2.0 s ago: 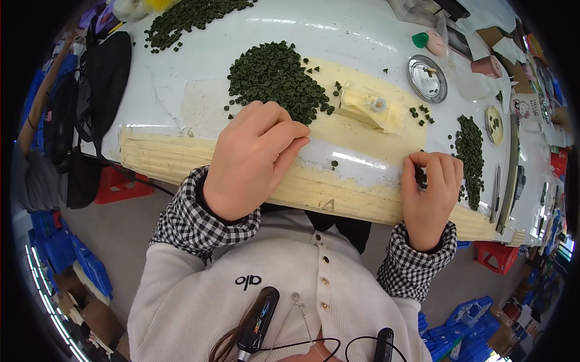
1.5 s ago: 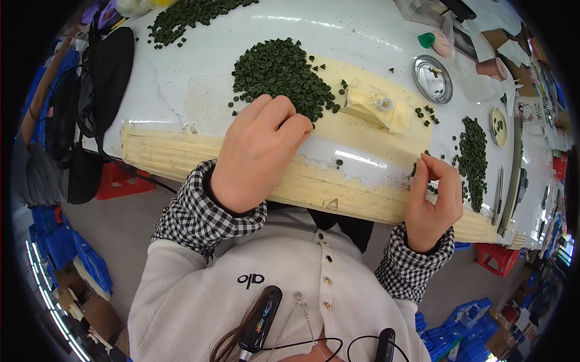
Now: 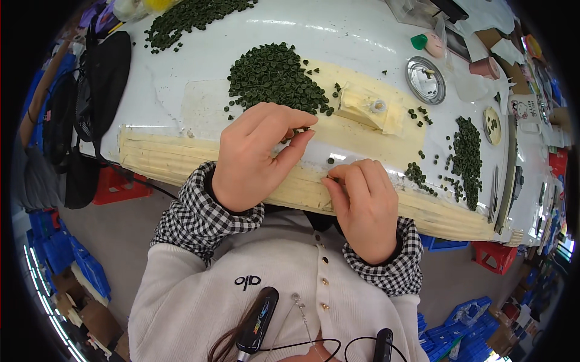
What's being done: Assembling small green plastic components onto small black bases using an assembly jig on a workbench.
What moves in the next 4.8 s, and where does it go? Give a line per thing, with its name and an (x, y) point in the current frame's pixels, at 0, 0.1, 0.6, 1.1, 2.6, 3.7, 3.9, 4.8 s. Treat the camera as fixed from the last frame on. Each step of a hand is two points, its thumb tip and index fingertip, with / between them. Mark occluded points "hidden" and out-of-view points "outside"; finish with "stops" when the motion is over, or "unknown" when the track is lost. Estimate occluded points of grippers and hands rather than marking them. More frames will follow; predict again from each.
small green plastic cone: hidden hidden (337, 147) (345, 153) (349, 160) (346, 154) (348, 155) (348, 159)
small dark round base: hidden hidden hidden (368, 168) (351, 161) (349, 154) (351, 154) (351, 158)
left hand: (300, 133)/(308, 122) (301, 139)/(308, 125) (327, 151)/(340, 139) (331, 156)/(341, 144) (334, 165)/(341, 154) (331, 163)/(340, 148) (331, 161)/(339, 146) (331, 165)/(341, 153)
right hand: (333, 182)/(340, 177) (328, 181)/(334, 176) (440, 145)/(443, 138) (366, 176)/(362, 155) (347, 177)/(351, 152) (349, 177)/(347, 154) stops

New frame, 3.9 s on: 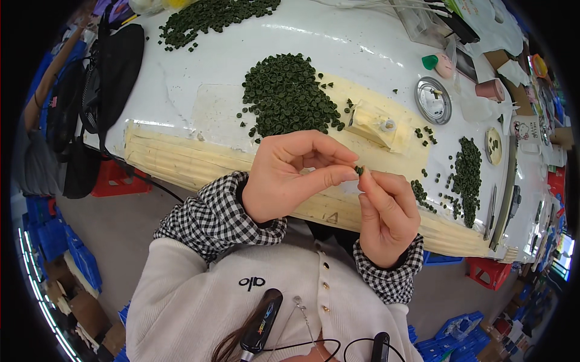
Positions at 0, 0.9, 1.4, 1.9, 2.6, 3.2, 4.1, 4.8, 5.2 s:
small green plastic cone: (359, 170) (358, 174) (358, 168) (359, 167) (359, 169) (358, 167) (357, 170) (351, 188) (351, 188)
small dark round base: (362, 170) (361, 174) (361, 169) (362, 168) (362, 169) (361, 168) (360, 170) (353, 188) (353, 188)
thin needle applicator with tan handle: hidden hidden hidden hidden (380, 167) (396, 123) hidden hidden hidden
left hand: (344, 176)/(352, 162) (342, 179)/(354, 168) (341, 177)/(353, 163) (339, 175)/(350, 161) (341, 176)/(351, 164) (340, 176)/(352, 162) (341, 177)/(352, 165) (308, 150)/(315, 143) (311, 142)/(315, 136)
right hand: (358, 193)/(360, 171) (358, 195)/(360, 171) (390, 177)/(404, 151) (401, 132)/(414, 122) (384, 162)/(389, 158) (402, 129)/(410, 121) (366, 196)/(370, 167) (401, 193)/(408, 188) (388, 195)/(395, 192)

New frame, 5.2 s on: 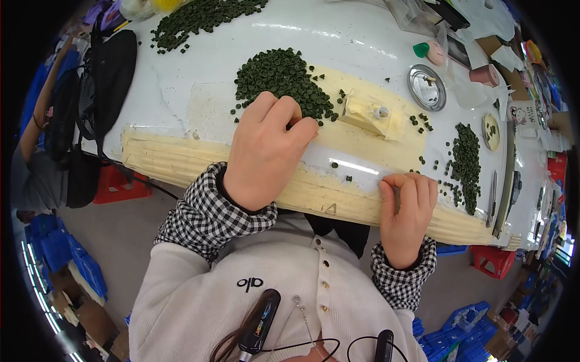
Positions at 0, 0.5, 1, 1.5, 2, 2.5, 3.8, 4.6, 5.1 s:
left hand: (305, 134)/(308, 128) (305, 145)/(310, 140) (344, 176)/(350, 164) (342, 173)/(351, 161) (345, 177)/(353, 162) (343, 165)/(349, 160) (339, 179)/(349, 167) stops
right hand: (386, 184)/(393, 181) (385, 183)/(391, 175) (375, 177)/(373, 168) (375, 169)/(370, 163) (370, 169)/(368, 163) (356, 182)/(364, 164) (360, 181)/(369, 170) stops

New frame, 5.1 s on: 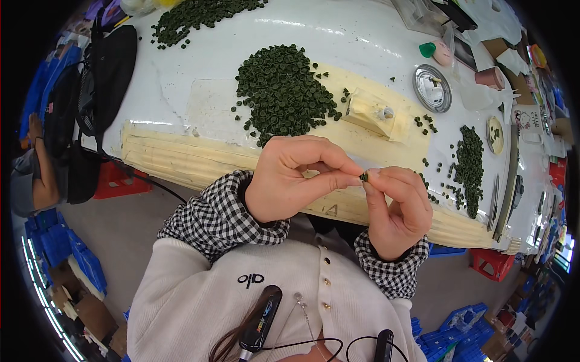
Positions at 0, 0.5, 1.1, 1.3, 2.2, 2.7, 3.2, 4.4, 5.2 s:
small green plastic cone: (363, 176) (364, 176) (364, 178) (363, 177) (361, 163) (361, 164) hidden (360, 161) (361, 167)
small dark round base: (366, 176) (367, 176) (367, 178) (366, 178) (364, 163) (364, 165) hidden (363, 162) (363, 167)
thin needle applicator with tan handle: hidden hidden hidden hidden (384, 113) (386, 159) (378, 162) hidden hidden
right hand: (363, 182)/(371, 173) (364, 181)/(372, 172) (365, 181)/(373, 174) (367, 183)/(372, 174) (388, 122)/(397, 111) (395, 150)/(401, 142) (381, 155)/(387, 152) (363, 185)/(367, 158) (362, 187)/(365, 162)

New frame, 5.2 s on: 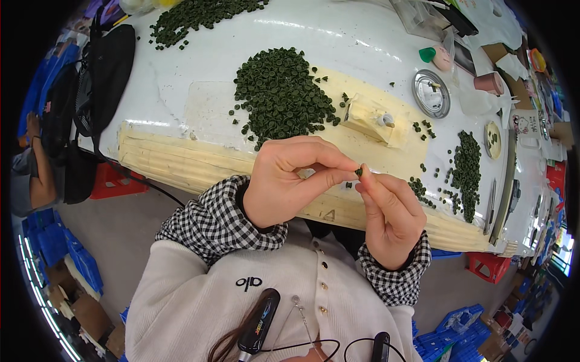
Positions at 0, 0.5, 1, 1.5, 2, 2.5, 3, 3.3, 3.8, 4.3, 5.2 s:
small green plastic cone: (359, 172) (359, 172) (359, 192) stops
small dark round base: (361, 172) (360, 173) (359, 191) (359, 191) (359, 191) (359, 191) hidden hidden hidden hidden hidden
small dark round base: hidden hidden hidden (386, 183) (383, 181) (392, 191) (379, 179) (373, 179) (371, 181) (367, 171) (367, 173)
left hand: (338, 177)/(350, 167) (342, 179)/(350, 169) (309, 150)/(320, 139) (312, 136)/(323, 127) (310, 134)/(314, 127) (340, 181)/(347, 173) (353, 181)/(365, 169) (353, 180)/(362, 167) (354, 177)/(360, 174) (345, 176)/(355, 165) (346, 179)/(359, 166)
right hand: (360, 192)/(363, 168) (410, 183)/(417, 173) (400, 191)/(405, 187) (396, 190)/(401, 179) (390, 186)/(395, 180) (389, 195)/(389, 184) (381, 184)/(375, 170) (368, 186)/(374, 169) (365, 187)/(371, 169) (356, 189)/(367, 170) (359, 189)/(368, 171)

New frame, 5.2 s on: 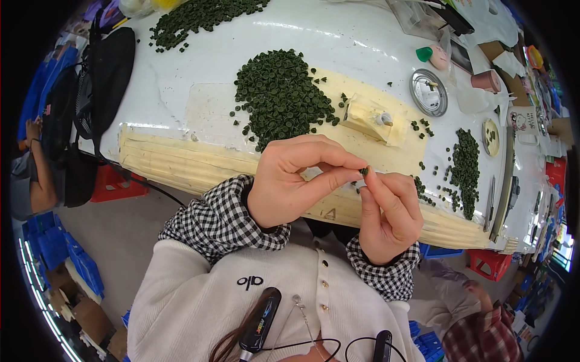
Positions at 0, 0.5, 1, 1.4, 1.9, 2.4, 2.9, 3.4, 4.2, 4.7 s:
thin needle applicator with tan handle: hidden hidden (384, 120) (394, 158) (379, 164) (404, 132) (396, 123) stops
right hand: (358, 187)/(367, 169) (362, 187)/(369, 167) (388, 130)/(398, 116) (402, 151)/(412, 146) (382, 158)/(390, 154) (423, 130)/(424, 130) (397, 156)/(399, 141) (359, 186)/(364, 157) (358, 189)/(365, 160) (360, 189)/(363, 164)

